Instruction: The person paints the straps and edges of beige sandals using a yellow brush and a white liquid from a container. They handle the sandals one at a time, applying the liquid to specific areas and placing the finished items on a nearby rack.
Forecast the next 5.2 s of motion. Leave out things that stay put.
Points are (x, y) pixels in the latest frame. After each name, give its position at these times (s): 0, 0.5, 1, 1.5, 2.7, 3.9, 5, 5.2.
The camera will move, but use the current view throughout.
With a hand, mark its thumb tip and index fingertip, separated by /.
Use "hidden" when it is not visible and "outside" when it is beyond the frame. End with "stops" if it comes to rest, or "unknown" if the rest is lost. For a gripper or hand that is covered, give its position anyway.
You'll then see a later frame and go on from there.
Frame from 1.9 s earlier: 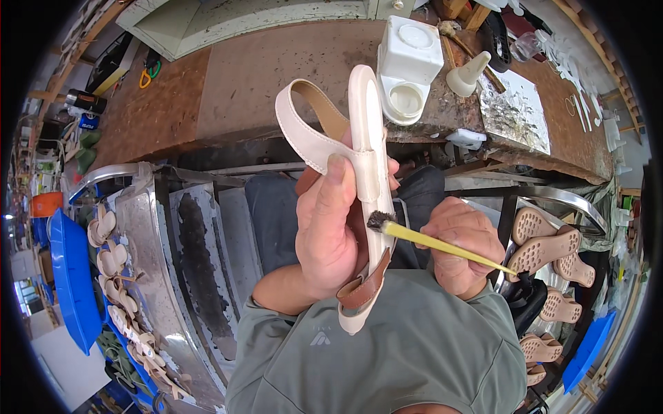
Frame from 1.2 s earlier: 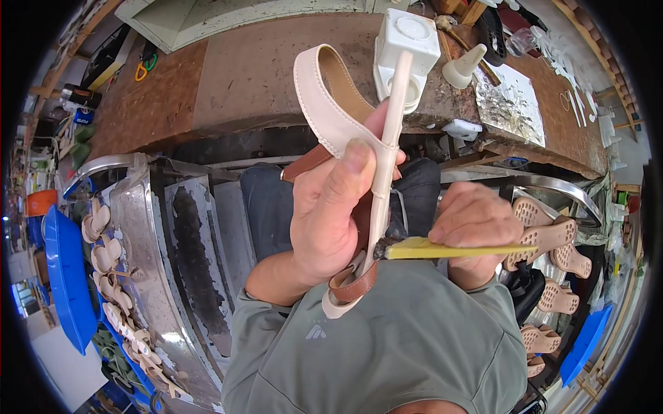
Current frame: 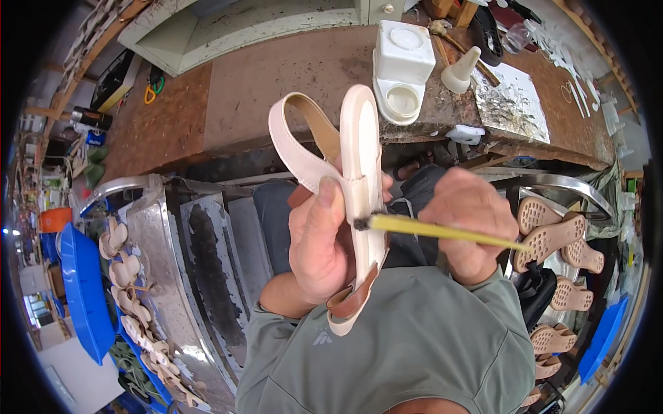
yellow brush: (437, 232) (457, 169) (419, 163) (436, 103) (425, 110) (454, 219) (426, 107) (435, 109)
beige sandal with brown strap: (360, 207) (292, 171) (300, 117) (300, 138) (302, 149) (280, 199) (288, 124) (292, 127)
left hand: (313, 179)/(364, 151) (240, 159)/(269, 104) (319, 171)/(339, 150) (335, 164)/(338, 157) (352, 167)/(352, 159) (368, 234)/(368, 205) (306, 135)/(311, 128) (318, 150)/(318, 153)
right hand: (434, 232)/(439, 220) (464, 164)/(453, 157) (403, 152)/(398, 163) (430, 98)/(425, 101) (423, 110)/(424, 105) (450, 251)/(452, 224) (418, 107)/(416, 108) (427, 104)/(424, 107)

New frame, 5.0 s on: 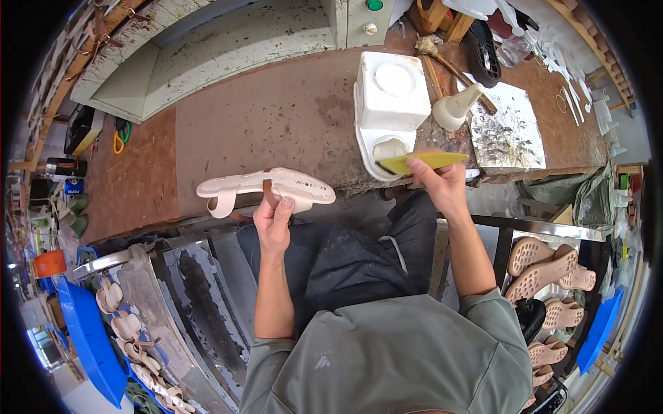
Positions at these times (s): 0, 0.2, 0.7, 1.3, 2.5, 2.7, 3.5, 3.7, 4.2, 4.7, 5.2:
yellow brush: (420, 161) (431, 177) (413, 317) (426, 367) (425, 341) (420, 324) (449, 215) (394, 232) (391, 232) (429, 216) (388, 396)
beige sandal with brown strap: (265, 188) (269, 207) (295, 285) (315, 330) (277, 314) (274, 312) (292, 301) (298, 315) (287, 305) (277, 319) (305, 335)
left hand: (286, 201)/(291, 188) (301, 234)/(301, 235) (334, 346)/(334, 329) (330, 371)/(358, 328) (347, 372)/(339, 364) (343, 375)/(337, 368) (235, 337)/(240, 346) (234, 332)/(246, 346) (241, 315)/(235, 293) (301, 327)/(292, 326) (338, 351)/(331, 342)
right hand: (410, 162)/(408, 162) (423, 172)/(419, 174) (407, 327)/(411, 306) (422, 377)/(424, 361) (420, 351)/(415, 334) (413, 333)/(406, 315) (461, 186)/(425, 184) (373, 194)/(352, 215) (367, 204)/(360, 215) (430, 174)/(412, 194) (396, 397)/(388, 401)

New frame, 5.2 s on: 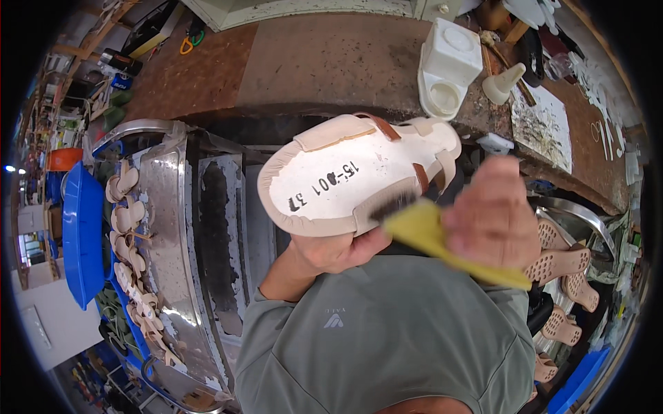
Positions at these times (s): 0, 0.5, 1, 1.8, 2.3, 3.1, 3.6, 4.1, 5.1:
yellow brush: (445, 240) (470, 224) (481, 223) (444, 310) (465, 292) (563, 177) (446, 155) (429, 150) (463, 112)
beige sandal with brown strap: (357, 174) (367, 168) (371, 164) (357, 173) (349, 174) (362, 162) (319, 109) (329, 81) (374, 108)
left hand: (380, 215)/(385, 178) (370, 214)/(364, 175) (358, 209)/(338, 175) (380, 238)/(372, 174) (371, 211)/(374, 175) (345, 197)/(340, 170) (270, 137)/(254, 102) (378, 140)/(371, 92) (368, 133)/(377, 141)
right hand: (451, 252)/(447, 241) (468, 247)/(469, 243) (485, 241)/(485, 235) (441, 295)/(435, 298) (448, 287)/(452, 281) (581, 176)/(573, 161) (433, 138)/(418, 140) (417, 125)/(408, 133) (456, 110)/(453, 109)

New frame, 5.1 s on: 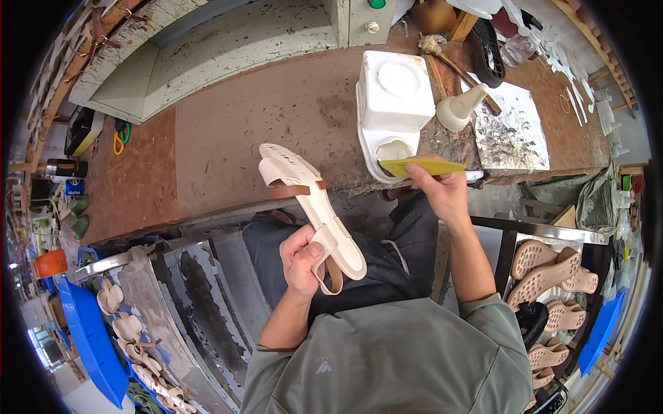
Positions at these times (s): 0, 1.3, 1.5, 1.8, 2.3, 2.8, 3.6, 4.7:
yellow brush: (420, 167) (430, 339) (433, 356) (431, 370) (442, 373) (451, 360) (433, 343) (397, 356)
beige sandal with brown strap: (314, 207) (340, 307) (344, 317) (338, 326) (338, 339) (335, 335) (330, 320) (284, 318)
left hand: (314, 245)/(326, 244) (360, 379)/(369, 364) (356, 383)/(360, 369) (348, 385)/(360, 369) (356, 402)/(357, 386) (361, 399)/(352, 396) (354, 388)/(350, 383) (288, 379)/(312, 362)
right hand: (412, 168)/(408, 165) (421, 344)/(427, 335) (426, 361)/(432, 352) (419, 374)/(425, 367) (433, 379)/(437, 371) (434, 361)/(441, 354) (427, 356)/(427, 336) (381, 355)/(377, 353)

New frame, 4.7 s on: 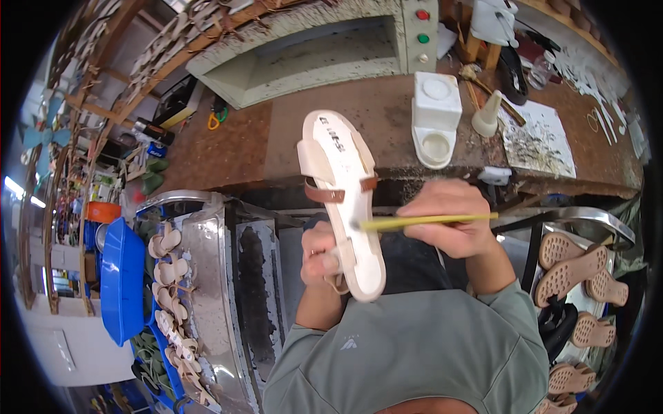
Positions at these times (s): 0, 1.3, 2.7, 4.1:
yellow brush: (423, 220) (369, 50) (390, 91) (392, 162)
beige sandal with brown strap: (344, 202) (157, 34) hidden hidden
beige sandal with loose ankle strap: (164, 241) (164, 241) (164, 241) (187, 251)
beige sandal with brown strap and buckle: (170, 272) (170, 272) (170, 272) (208, 276)
beige sandal with loose ankle strap: (170, 302) (170, 302) (170, 302) (186, 297)
left hand: (330, 262)/(353, 261) (162, 60)/(166, 60) (200, 260)/(201, 261) (183, 264)/(185, 266)
right hand: (411, 225)/(407, 204) (344, 49)/(352, 60) (388, 65)/(381, 77) (390, 135)/(384, 146)

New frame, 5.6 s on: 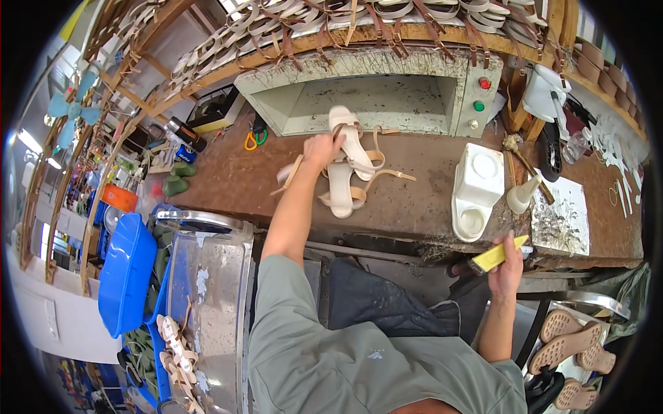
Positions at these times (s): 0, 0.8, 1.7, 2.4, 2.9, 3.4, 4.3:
yellow brush: (497, 254) (500, 243) (424, 241) (487, 231) (491, 234) (476, 251) (472, 288)
beige sandal with loose ankle strap: (352, 143) (367, 148) stops
beige sandal with brown strap and buckle: (340, 188) (354, 203) (422, 312) (423, 257) (434, 248) (437, 262) (427, 294)
beige sandal with loose ankle strap: (293, 172) (326, 168) stops
left hand: (340, 136)/(331, 138) (326, 161)/(334, 167) (403, 297)/(430, 298) (397, 245)/(413, 245) (404, 242)/(426, 243) (409, 250)/(442, 256) (401, 268)/(434, 271)
right hand: (513, 233)/(500, 241) (508, 250)/(498, 226) (420, 248)/(424, 226) (482, 230)/(482, 226) (486, 232)/(484, 232) (474, 255)/(474, 245) (470, 296)/(473, 283)

